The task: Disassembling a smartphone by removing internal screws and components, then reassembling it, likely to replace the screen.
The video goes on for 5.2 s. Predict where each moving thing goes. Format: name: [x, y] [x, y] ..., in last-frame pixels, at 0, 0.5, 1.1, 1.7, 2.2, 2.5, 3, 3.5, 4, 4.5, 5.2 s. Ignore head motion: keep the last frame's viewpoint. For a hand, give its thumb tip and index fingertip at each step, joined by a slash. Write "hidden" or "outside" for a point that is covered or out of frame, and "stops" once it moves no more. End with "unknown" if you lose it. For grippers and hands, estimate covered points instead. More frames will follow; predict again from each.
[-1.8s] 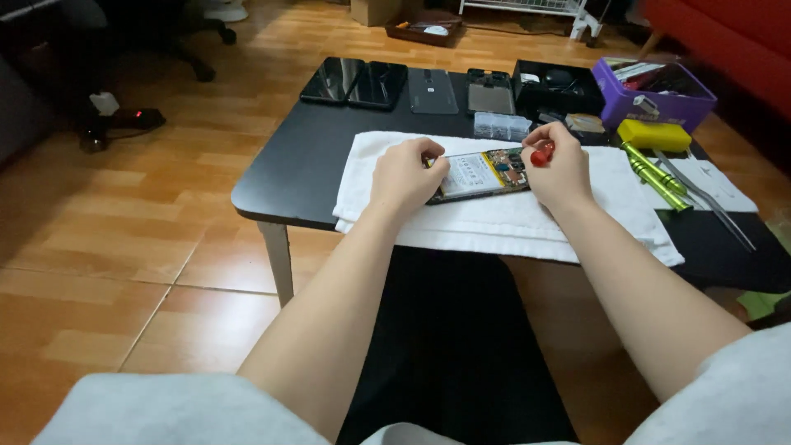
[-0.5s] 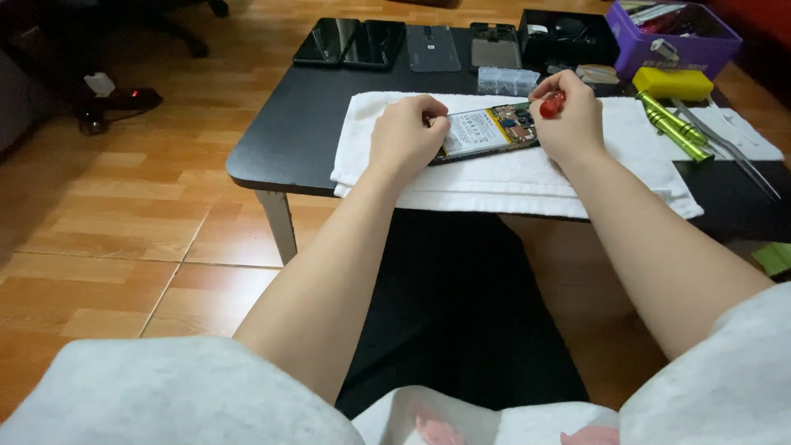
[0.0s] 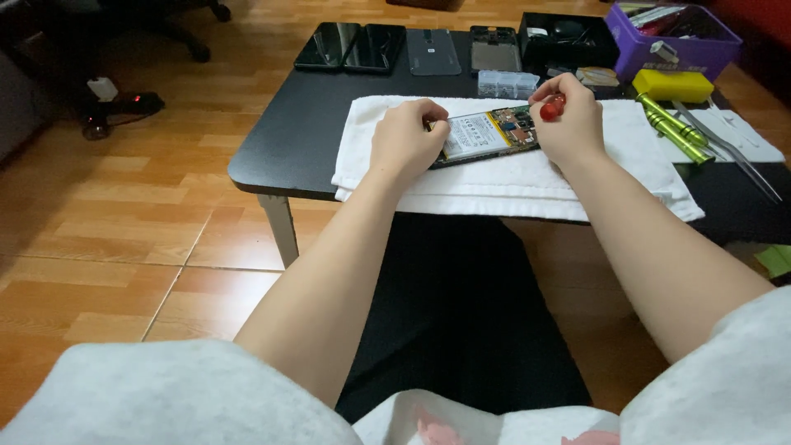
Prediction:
left hand: [437, 123]/[449, 121] [436, 124]/[449, 122] [440, 125]/[446, 115] [440, 126]/[446, 115] [438, 125]/[447, 118] [436, 124]/[448, 122] [438, 126]/[447, 116] [438, 127]/[447, 117] [449, 123]/[452, 124] [456, 126]/[449, 126] [470, 133]/[451, 120]

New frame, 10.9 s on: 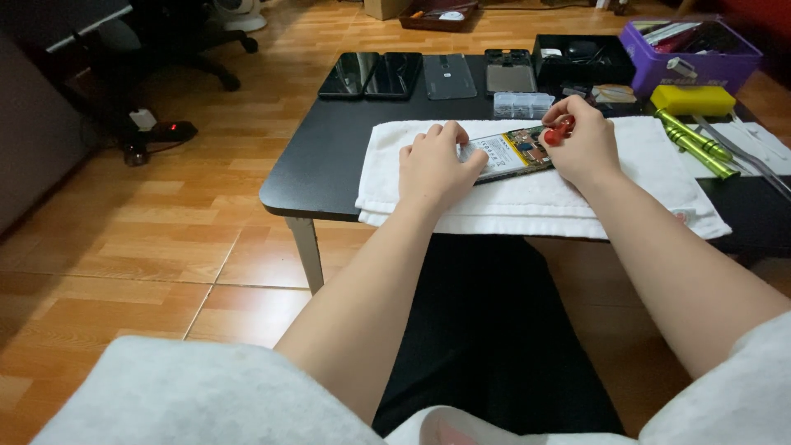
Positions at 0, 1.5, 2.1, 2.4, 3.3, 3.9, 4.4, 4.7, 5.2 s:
red precision screwdriver: [561, 130] [561, 129] [563, 127] [564, 127] [571, 121] [615, 126] [623, 108] [612, 106] [605, 112]
left hand: [481, 153]/[464, 143] [480, 154]/[466, 143] [481, 154]/[466, 143] [479, 155]/[465, 143] [469, 156]/[466, 145] [487, 151]/[479, 138] [530, 179]/[489, 138] stops
right hand: [548, 139]/[546, 124] [546, 145]/[547, 125] [546, 143]/[546, 125] [544, 145]/[545, 127] [562, 135]/[552, 119] [633, 76]/[601, 83] [615, 92]/[591, 118] [601, 89]/[581, 108] [588, 97]/[573, 124]

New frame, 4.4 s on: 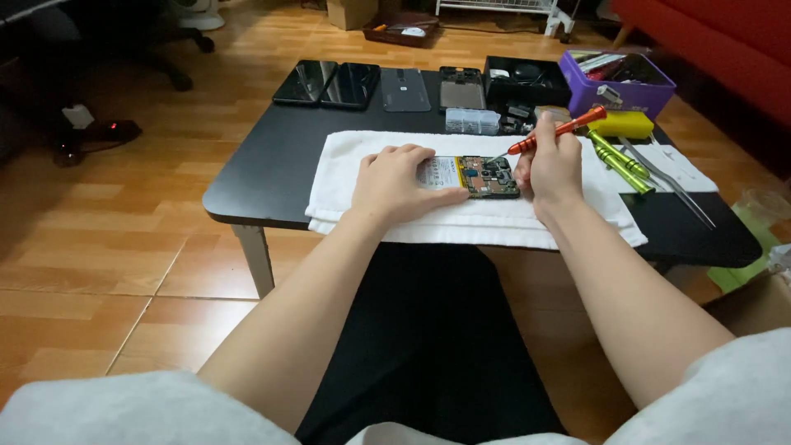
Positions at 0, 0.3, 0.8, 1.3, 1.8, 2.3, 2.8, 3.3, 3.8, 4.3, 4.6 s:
red precision screwdriver: [554, 131] [543, 128] [536, 134] [537, 138] [532, 141] stops
left hand: [469, 194]/[434, 153] [471, 193]/[433, 153] [467, 193]/[432, 154] [469, 194]/[431, 153] [468, 194]/[431, 153] [466, 194]/[431, 153] [457, 174]/[432, 155] [366, 103]/[408, 126] [307, 100]/[376, 108] [313, 104]/[381, 111] [312, 107]/[379, 111]
right hand: [547, 116]/[527, 138] [533, 112]/[517, 129] [521, 119]/[509, 144] [523, 126]/[509, 147] [518, 124]/[507, 148] [516, 129]/[506, 151] [524, 130]/[513, 152] [516, 130]/[504, 153] [520, 129]/[506, 151] [524, 130]/[514, 149] [516, 124]/[510, 147]

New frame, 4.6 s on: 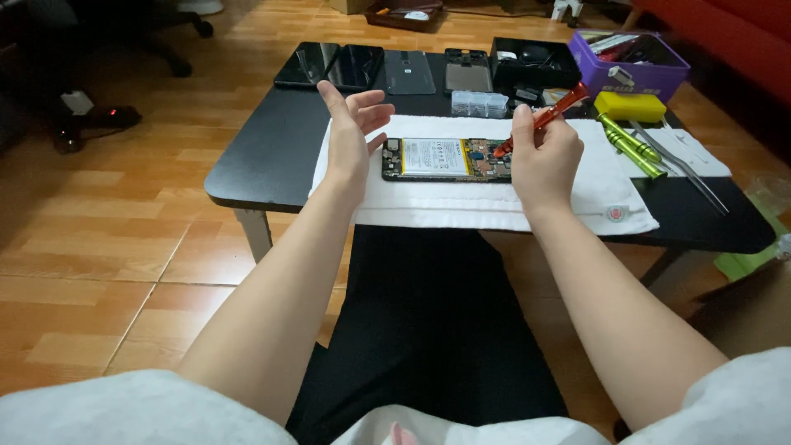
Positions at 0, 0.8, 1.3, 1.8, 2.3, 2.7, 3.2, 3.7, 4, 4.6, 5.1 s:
opened smartphone with exposed battery: [451, 159] [451, 159] [451, 159] [451, 159] [451, 159] [451, 159] [451, 159] [451, 159] [443, 150] stops
red precision screwdriver: [540, 121] [544, 123] [546, 123] [546, 122] [566, 123] [579, 123] [580, 123] [555, 134] [547, 127] [526, 131] [533, 137]
left hand: [318, 86]/[385, 93] [346, 89]/[389, 100] [336, 89]/[369, 96] [340, 89]/[374, 102] [349, 90]/[375, 103] [351, 89]/[375, 103] [313, 101]/[339, 95] [385, 194]/[367, 111] [389, 180]/[364, 93] [384, 174]/[380, 125] [383, 179]/[372, 141]
right hand: [528, 105]/[521, 130] [525, 109]/[517, 137] [527, 115]/[515, 133] [526, 111]/[521, 139] [550, 109]/[539, 135] [568, 107]/[549, 123] [575, 100]/[549, 118] [537, 116]/[529, 118] [526, 112]/[518, 119] [542, 127]/[529, 130] [556, 145]/[538, 166]

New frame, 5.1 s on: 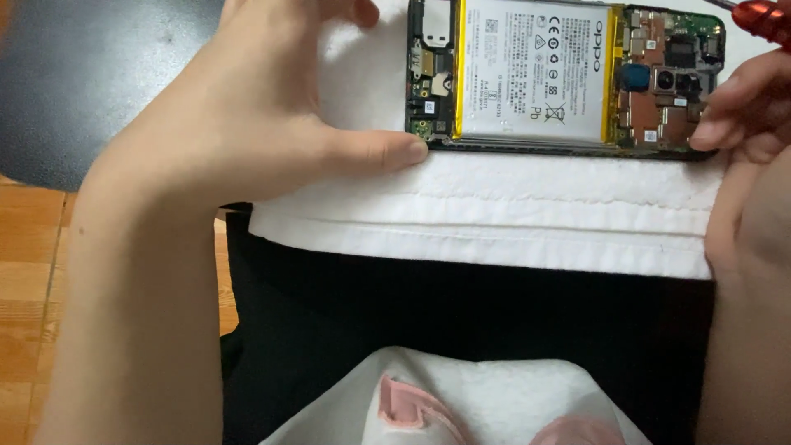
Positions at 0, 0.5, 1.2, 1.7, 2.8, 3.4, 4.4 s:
opened smartphone with exposed battery: [564, 77] [563, 78] [561, 82] [567, 97] [588, 98] [582, 85] [586, 109]
red precision screwdriver: [766, 21] [770, 25] [780, 18] outside outside outside outside
left hand: [399, 156]/[377, 26] [401, 153]/[379, 29] [399, 160]/[398, 19] [397, 165]/[349, 49] [396, 165]/[383, 20] [437, 173]/outside [444, 214]/outside
right hand: outside/[723, 97] outside/[726, 93] outside/[771, 11] outside outside outside outside

